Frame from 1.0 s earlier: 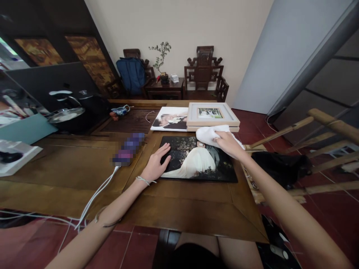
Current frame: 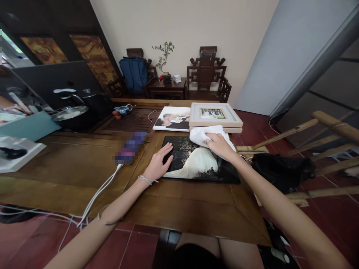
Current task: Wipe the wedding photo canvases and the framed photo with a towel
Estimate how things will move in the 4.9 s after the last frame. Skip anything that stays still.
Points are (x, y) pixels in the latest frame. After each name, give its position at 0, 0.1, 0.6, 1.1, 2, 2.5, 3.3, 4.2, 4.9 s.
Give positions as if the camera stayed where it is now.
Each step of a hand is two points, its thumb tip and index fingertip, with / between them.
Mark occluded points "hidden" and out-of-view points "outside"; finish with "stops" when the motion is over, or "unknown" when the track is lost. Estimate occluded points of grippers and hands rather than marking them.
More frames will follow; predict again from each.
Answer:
white towel: (210, 137) (209, 137) (210, 185) (199, 139) (197, 142) (200, 173) (194, 137) (219, 145) (229, 192)
right hand: (208, 141)/(203, 143) (206, 140)/(202, 142) (211, 205)/(199, 205) (193, 145)/(188, 145) (187, 153)/(180, 148) (202, 200)/(193, 199) (190, 141)/(185, 142) (218, 151)/(213, 153) (236, 213)/(226, 216)

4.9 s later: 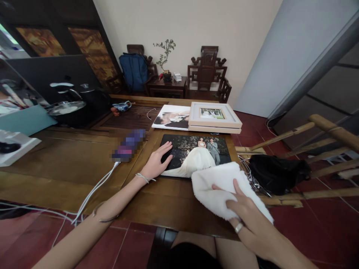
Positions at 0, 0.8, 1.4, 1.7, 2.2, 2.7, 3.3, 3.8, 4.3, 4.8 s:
white towel: (226, 191) (226, 179) (207, 137) (209, 169) (202, 139) (201, 182) (195, 144) (208, 155) (180, 159) (202, 140)
left hand: (173, 156)/(175, 146) (173, 155)/(175, 146) (173, 156)/(175, 146) (173, 155)/(175, 146) (173, 156)/(175, 146) (171, 155)/(173, 145) (171, 155)/(174, 145) (172, 154)/(175, 145) (155, 144)/(163, 136) (173, 156)/(175, 146)
right hand: (233, 212)/(223, 215) (228, 203)/(219, 203) (201, 142)/(197, 145) (208, 191)/(198, 190) (197, 146)/(192, 149) (196, 204)/(187, 203) (187, 157)/(180, 152) (204, 167)/(196, 166) (173, 181)/(168, 181) (195, 147)/(190, 147)

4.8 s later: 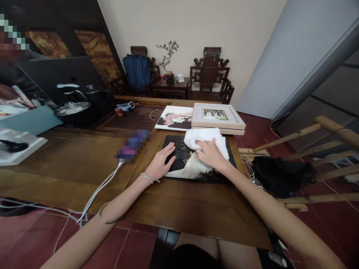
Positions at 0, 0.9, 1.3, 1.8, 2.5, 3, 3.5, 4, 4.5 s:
white towel: (206, 141) (229, 162) (223, 159) (227, 164) (213, 138) (219, 189) (203, 137) (206, 178) (188, 147)
left hand: (177, 157)/(178, 147) (177, 157)/(178, 147) (177, 157)/(178, 147) (177, 157)/(179, 147) (176, 157)/(179, 147) (177, 157)/(179, 147) (176, 157)/(178, 147) (175, 156)/(178, 147) (165, 147)/(167, 136)
right hand: (198, 149)/(194, 148) (230, 179)/(222, 179) (224, 171)/(217, 172) (225, 183)/(217, 182) (209, 142)/(204, 143) (222, 218)/(209, 219) (195, 141)/(189, 141) (207, 205)/(196, 202) (180, 161)/(173, 158)

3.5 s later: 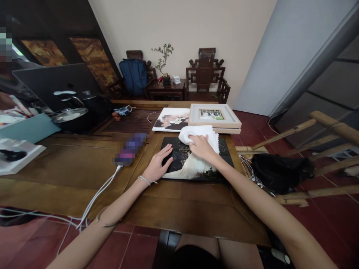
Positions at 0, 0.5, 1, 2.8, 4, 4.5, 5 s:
white towel: (199, 137) (203, 178) (185, 147) hidden (226, 171) (224, 164) (223, 165)
dark wedding photo canvas with white back and stand: (199, 159) (199, 159) (199, 159) (266, 123) (192, 160) (194, 157) (195, 158)
left hand: (174, 158)/(175, 148) (172, 157)/(176, 148) (162, 149)/(163, 138) (191, 155)/(193, 153) (169, 147)/(169, 150) (175, 157)/(165, 146) (174, 159)/(165, 148)
right hand: (191, 142)/(186, 142) (204, 204)/(194, 202) (178, 162)/(170, 159) unknown

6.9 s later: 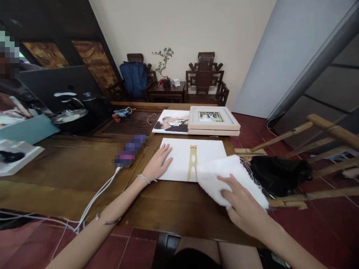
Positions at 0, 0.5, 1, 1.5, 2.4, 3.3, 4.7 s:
white towel: (228, 182) (217, 143) (229, 188) (216, 143) (208, 142) (195, 145) (191, 184)
right hand: (232, 201)/(218, 196) (216, 154)/(206, 151) (233, 212)/(214, 206) (216, 155)/(206, 152) (205, 153)/(198, 150) (190, 159)/(180, 153) (177, 208)/(174, 200)

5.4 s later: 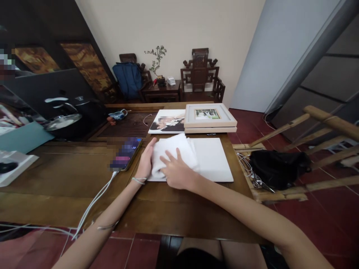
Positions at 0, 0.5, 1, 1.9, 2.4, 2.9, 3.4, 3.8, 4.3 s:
white towel: (175, 155) (188, 146) (198, 146) (215, 148) (221, 159) (214, 147) (224, 174) (213, 150) (218, 172)
left hand: (152, 147)/(155, 138) (168, 157)/(168, 148) stops
right hand: (167, 174)/(162, 172) (184, 157)/(177, 155) unknown

